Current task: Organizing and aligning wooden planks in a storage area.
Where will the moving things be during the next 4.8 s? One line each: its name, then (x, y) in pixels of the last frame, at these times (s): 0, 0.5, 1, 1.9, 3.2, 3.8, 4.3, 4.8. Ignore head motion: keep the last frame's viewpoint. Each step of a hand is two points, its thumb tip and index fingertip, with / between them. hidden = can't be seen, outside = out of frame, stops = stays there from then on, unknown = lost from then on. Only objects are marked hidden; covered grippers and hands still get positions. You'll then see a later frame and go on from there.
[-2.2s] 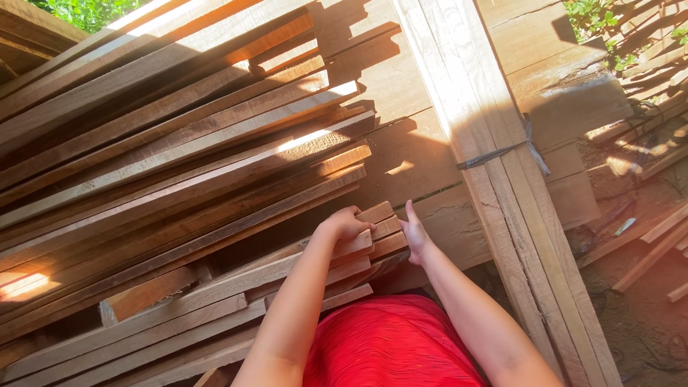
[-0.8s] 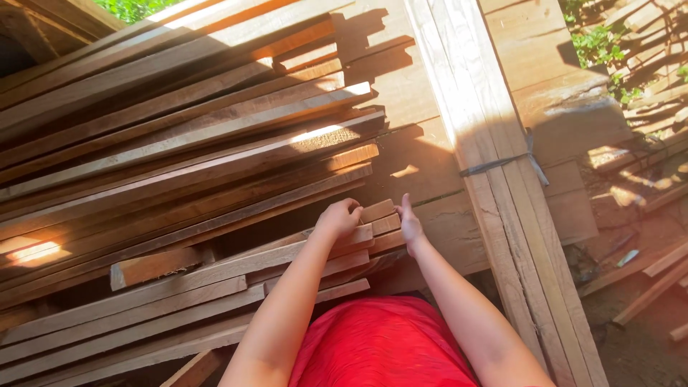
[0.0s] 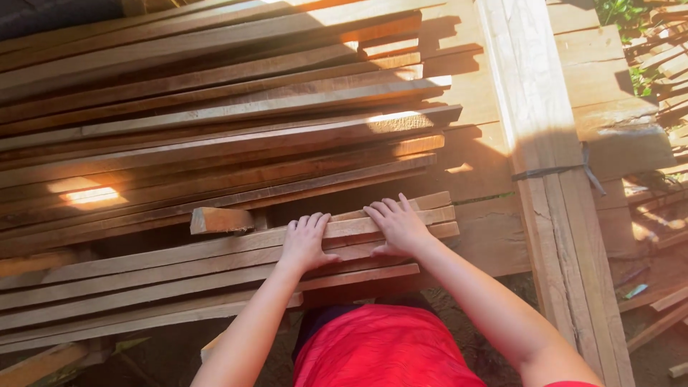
long pale wooden plank: (215, 247) (214, 249) (221, 248) (251, 238) stops
long pinkish wooden plank: (188, 268) (187, 268) (202, 266) stops
long brown wooden plank: (344, 217) (344, 217) (344, 217) (372, 211) (413, 203) stops
left hand: (338, 259)/(326, 214) (337, 250)/(327, 216) (341, 251)/(330, 219) (372, 242)/(363, 214) (423, 215)/(394, 204) (399, 207)/(398, 205) (425, 220)/(401, 203) (423, 221)/(400, 204)
right hand: (372, 254)/(366, 206) (430, 213)/(436, 212) (410, 238)/(417, 198) (474, 170)/(446, 189) (438, 155)/(425, 184) (444, 156)/(422, 181) (474, 171)/(442, 190) (471, 166)/(435, 192)

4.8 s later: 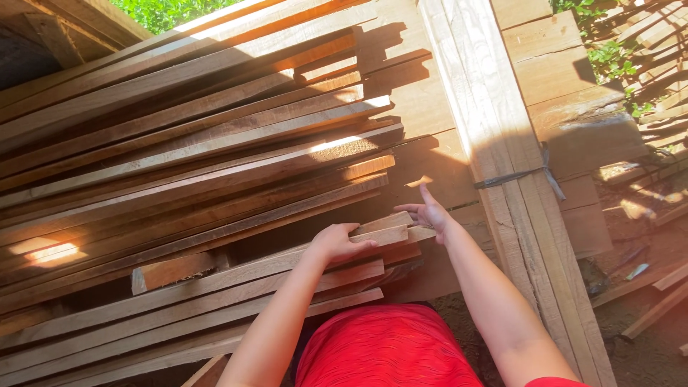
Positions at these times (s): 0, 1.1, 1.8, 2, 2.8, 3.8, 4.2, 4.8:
long pale wooden plank: (204, 284) (200, 290) (202, 288) (197, 293) (205, 287) (226, 282) (226, 282) (212, 285)
long cream wooden plank: (193, 322) (193, 322) (167, 332) (159, 339) (206, 323) (227, 314) (227, 315) (216, 319)
left hand: (376, 246)/(358, 226) (375, 248)/(350, 227) (364, 257)/(345, 223) (361, 256)/(345, 224) (364, 256)/(345, 223) stops
right hand: (422, 182)/(394, 208) (433, 198)/(428, 213) (375, 264)/(380, 263) (376, 263)/(379, 264) (447, 202)/(430, 211) (416, 194)/(395, 213) (416, 192)/(391, 210) (416, 191)/(387, 207)

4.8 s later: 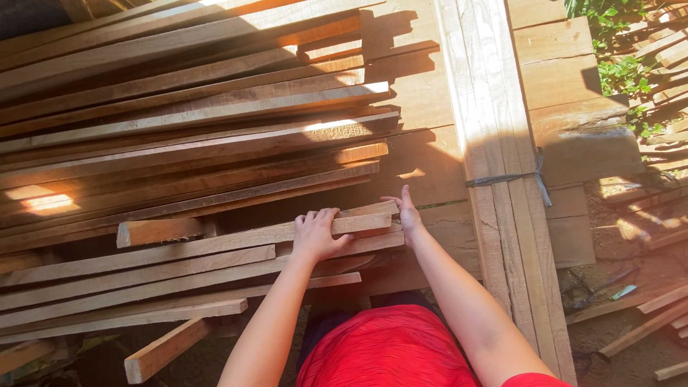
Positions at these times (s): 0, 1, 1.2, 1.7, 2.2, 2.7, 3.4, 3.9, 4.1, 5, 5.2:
long pale wooden plank: (193, 248) (96, 272) (85, 276) (85, 276) (106, 274) (167, 257) (201, 246) (195, 250) (191, 253) (135, 271) (155, 270)
long pinkish wooden plank: (151, 274) (102, 288) (91, 292) (86, 296) (97, 295) (138, 281) (162, 273) (162, 273) (162, 273) (128, 294) (149, 295)
long cream wooden plank: (193, 283) (108, 301) (100, 305) (102, 304) (121, 300) (195, 285) (195, 285) (195, 285) (195, 285) (144, 301) (163, 300)
left hand: (350, 239)/(335, 209) (223, 273)/(221, 234) (220, 278)/(216, 237) (218, 290)/(211, 242) (239, 284)/(231, 232) (319, 249)/(310, 221) (357, 231)/(348, 211) (357, 231)/(353, 212) (315, 222)/(314, 208) (268, 233)/(263, 233) (289, 253)/(271, 222)
right hand: (407, 186)/(378, 199) (249, 275)/(263, 240) (245, 274)/(262, 237) (240, 275)/(260, 238) (263, 265)/(270, 231) (341, 221)/(348, 200) (403, 174)/(377, 191) (399, 179)/(392, 185) (336, 231)/(338, 220) (296, 282)/(284, 252) (350, 272)/(341, 239)

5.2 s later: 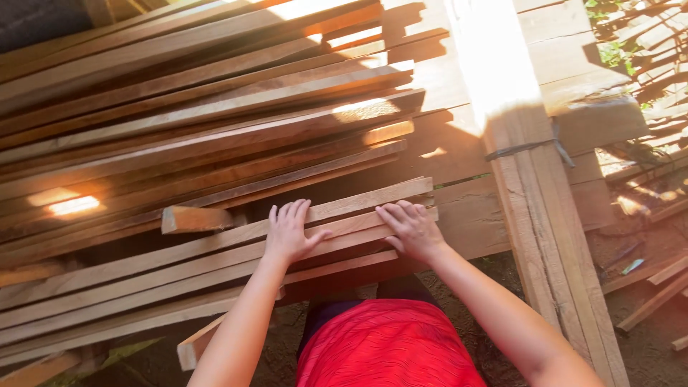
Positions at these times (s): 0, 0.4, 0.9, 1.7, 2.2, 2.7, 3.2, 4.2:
long pale wooden plank: (204, 244) (235, 226) (245, 223) (247, 209) (246, 211) (248, 219) (239, 223) (209, 239)
long pinkish wooden plank: (204, 266) (236, 246) (242, 246) (244, 231) (241, 235) (241, 242) (233, 246) (225, 245)
long cream wooden plank: (204, 283) (233, 267) (246, 267) (251, 250) (251, 250) (247, 257) (234, 264) (224, 261)
left hand: (327, 226)/(304, 199) (388, 242)/(373, 182) (391, 236)/(380, 183) (388, 185)/(379, 186) (397, 198)/(379, 184) (398, 200)/(381, 186) (396, 202)/(377, 188) (367, 193)/(354, 177)
right hand: (388, 240)/(379, 206) (436, 224)/(428, 190) (426, 152)/(416, 163) (425, 147)/(403, 165) (458, 140)/(439, 153) (454, 168)/(424, 179) (447, 168)/(421, 175) (412, 171)/(418, 162)

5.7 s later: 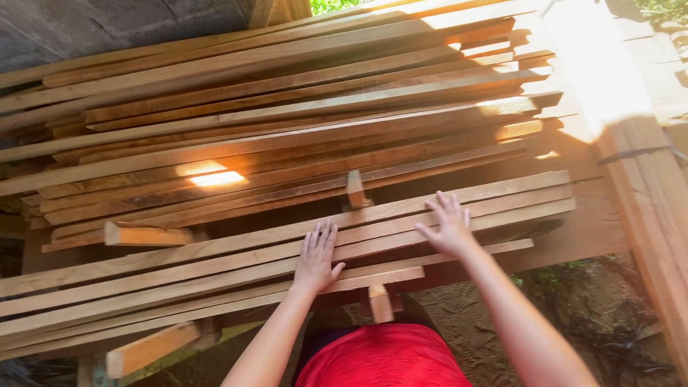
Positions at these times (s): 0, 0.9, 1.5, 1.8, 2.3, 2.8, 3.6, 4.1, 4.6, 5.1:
long pale wooden plank: (269, 234) (299, 231) (289, 232) (287, 226) stops
long pinkish wooden plank: (269, 254) (275, 251) (278, 249) (285, 242) stops
long cream wooden plank: (269, 271) (268, 267) (274, 261) stops
pointed pale wooden plank: (215, 309) (215, 309) (215, 309) (215, 309) (226, 307) (224, 304) (249, 288) (250, 283) (275, 277) (272, 277)
long tan wooden plank: (263, 289) (263, 289) (263, 289) (263, 289) (287, 285) (285, 282) (306, 269) (302, 267) (318, 261) (321, 262)
left hand: (342, 264)/(332, 223) (249, 280)/(238, 237) (249, 277)/(240, 232) (252, 279)/(235, 251) (235, 312)/(229, 287) (235, 308)/(231, 288) (266, 294)/(262, 273) (231, 296)/(232, 274) (246, 293)/(243, 274) (245, 294)/(239, 277)
right hand: (420, 225)/(434, 198) (280, 278)/(277, 229) (274, 271)/(269, 222) (261, 285)/(263, 247) (265, 306)/(262, 281) (271, 302)/(272, 276) (286, 289)/(280, 268) (286, 288)/(278, 270) (315, 279)/(306, 262) (309, 280)/(299, 263)

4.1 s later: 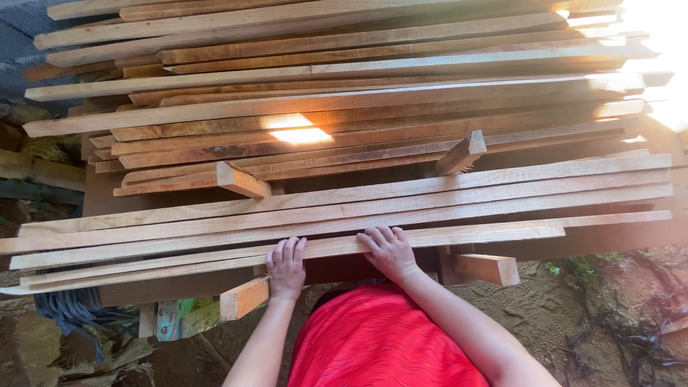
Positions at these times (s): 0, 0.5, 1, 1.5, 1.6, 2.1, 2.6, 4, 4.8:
long cream wooden plank: (344, 225) (344, 225) (344, 225) (344, 225) (344, 225) (344, 225) (344, 225) (342, 224) (382, 220)
pointed pale wooden plank: (290, 254) (320, 249) (319, 248) (313, 247) (313, 247) (310, 248) (310, 245) (322, 239) (387, 231)
long tan wooden plank: (344, 241) (361, 237) stops
left hand: (296, 261)/(301, 238) (316, 258)/(318, 238) (318, 258)/(316, 240) (318, 256)/(315, 238) (314, 257)/(314, 238) (316, 262)/(317, 238) (316, 256)/(309, 230) (369, 257)/(355, 207) (393, 247)/(385, 197)
right hand: (367, 254)/(361, 235) (397, 247)/(393, 229) (391, 248)/(385, 230) (390, 248)/(384, 231) (391, 248)/(385, 230) (395, 248)/(389, 228) (392, 247)/(391, 228) (393, 220)/(415, 179) (518, 235)/(534, 203)

